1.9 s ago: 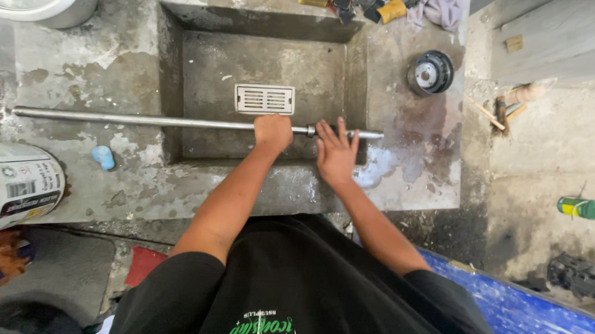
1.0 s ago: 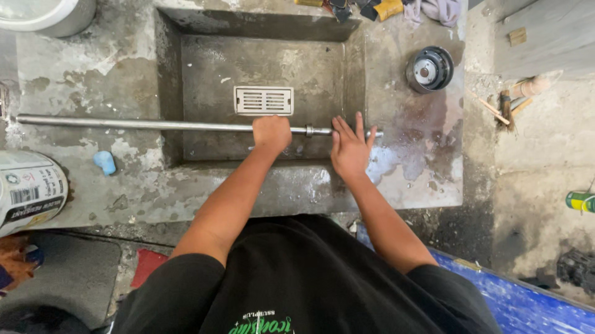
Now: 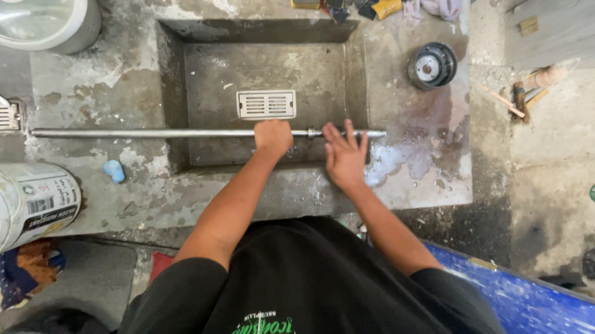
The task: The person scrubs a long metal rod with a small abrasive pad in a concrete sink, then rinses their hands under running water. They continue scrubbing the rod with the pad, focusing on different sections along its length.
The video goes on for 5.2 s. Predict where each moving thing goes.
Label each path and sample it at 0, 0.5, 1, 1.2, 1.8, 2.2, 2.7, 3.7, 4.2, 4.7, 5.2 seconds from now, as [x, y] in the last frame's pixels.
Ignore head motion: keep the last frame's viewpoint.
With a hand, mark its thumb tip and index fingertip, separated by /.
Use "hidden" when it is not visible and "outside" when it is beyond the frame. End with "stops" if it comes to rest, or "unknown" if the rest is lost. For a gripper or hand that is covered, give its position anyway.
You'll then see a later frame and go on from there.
small dark abrasive pad: [336, 133] [345, 132] [340, 131] [340, 132] [329, 132] [327, 131] [333, 131] [353, 127] [347, 126] [334, 127] [328, 128]
right hand: [330, 140]/[327, 125] [330, 138]/[327, 124] [332, 137]/[331, 123] [329, 142]/[327, 126] [326, 137]/[324, 125] [323, 136]/[322, 124] [325, 137]/[323, 123] [342, 130]/[340, 118] [338, 127]/[338, 116] [330, 128]/[329, 117] [326, 136]/[324, 123]

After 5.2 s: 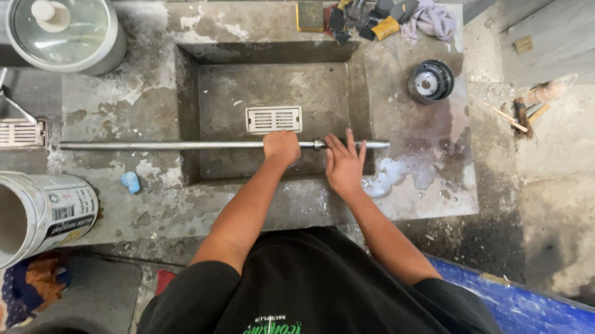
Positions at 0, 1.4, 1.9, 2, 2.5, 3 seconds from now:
small dark abrasive pad: [336, 143] [359, 143] [363, 141] [343, 142] stops
right hand: [334, 150]/[332, 138] [349, 150]/[346, 138] [351, 147]/[351, 135] [339, 147]/[339, 134] stops

